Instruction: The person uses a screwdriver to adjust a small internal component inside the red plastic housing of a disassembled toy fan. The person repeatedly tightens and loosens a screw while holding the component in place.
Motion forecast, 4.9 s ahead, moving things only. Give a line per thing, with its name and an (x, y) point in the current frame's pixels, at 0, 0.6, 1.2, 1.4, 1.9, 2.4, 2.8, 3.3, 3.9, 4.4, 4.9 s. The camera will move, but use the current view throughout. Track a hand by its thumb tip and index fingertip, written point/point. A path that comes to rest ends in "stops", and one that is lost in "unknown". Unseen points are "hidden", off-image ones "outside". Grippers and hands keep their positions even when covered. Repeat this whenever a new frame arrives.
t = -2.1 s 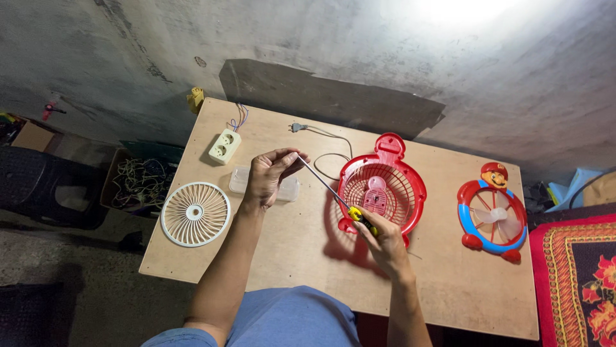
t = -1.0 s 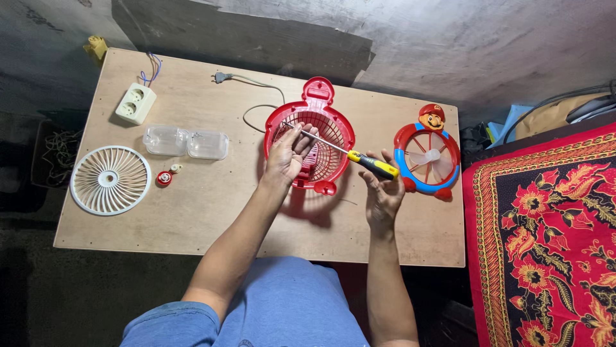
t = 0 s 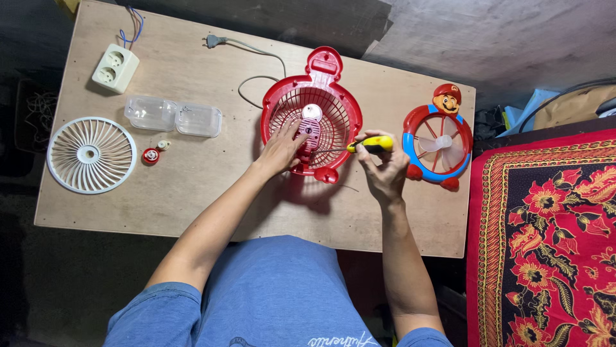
yellow and black screwdriver: (366, 146) (350, 139) (328, 144) (324, 141) (335, 138) (341, 135) (341, 131) (343, 132) (340, 140) (340, 136) (346, 134)
red plastic fan housing: (312, 123) (314, 122) (316, 118) (317, 120) (323, 116) (328, 122) stops
left hand: (296, 162)/(308, 132) (298, 164)/(308, 140) (300, 162)/(310, 137) (307, 159)/(313, 135) (319, 144)/(320, 141) (331, 150)/(331, 123) (331, 140)/(330, 130) (334, 149)/(334, 117) (329, 144)/(332, 131) (328, 141)/(327, 129) (333, 153)/(336, 125)
right hand: (360, 146)/(368, 132) (338, 142)/(342, 131) (318, 153)/(319, 137) (315, 150)/(320, 136) (321, 144)/(335, 113) (328, 135)/(345, 135) (329, 131)/(340, 108) (336, 136)/(346, 131) (340, 143)/(335, 129) (334, 135)/(349, 130) (339, 136)/(358, 134)

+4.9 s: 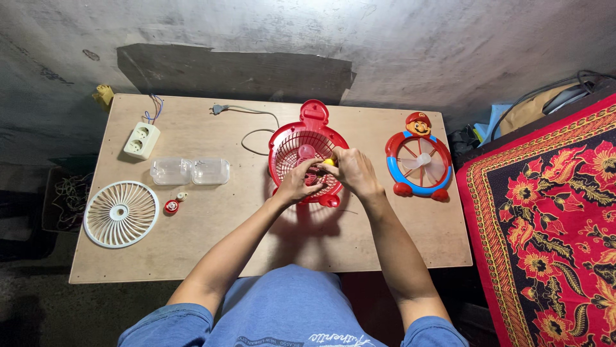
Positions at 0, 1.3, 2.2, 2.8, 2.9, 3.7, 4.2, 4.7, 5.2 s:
right hand: (321, 166)/(337, 162) (322, 171)/(323, 158) (322, 170)/(329, 159) (327, 169)/(322, 156) (326, 169)/(321, 157) (322, 170)/(322, 157) (320, 170)/(323, 146) (319, 166)/(329, 155) (322, 169)/(323, 155)

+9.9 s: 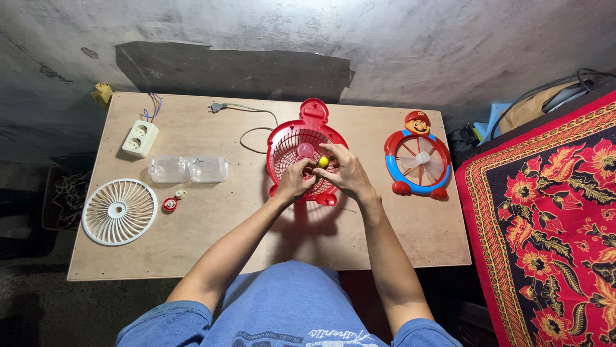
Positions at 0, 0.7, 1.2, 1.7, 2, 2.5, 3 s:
yellow and black screwdriver: (322, 162) (323, 163) (323, 161) (319, 164) (309, 166) stops
left hand: (315, 176)/(315, 166) (316, 178)/(312, 167) (317, 181)/(314, 160) (306, 178)/(301, 160) (278, 168)/(261, 154) (276, 175)/(268, 165) (277, 174)/(268, 164)
right hand: (316, 170)/(320, 145) (317, 167)/(320, 147) (319, 166)/(319, 151) (317, 169)/(316, 162) (315, 176)/(314, 172) (316, 176)/(321, 177) (321, 175)/(325, 177)

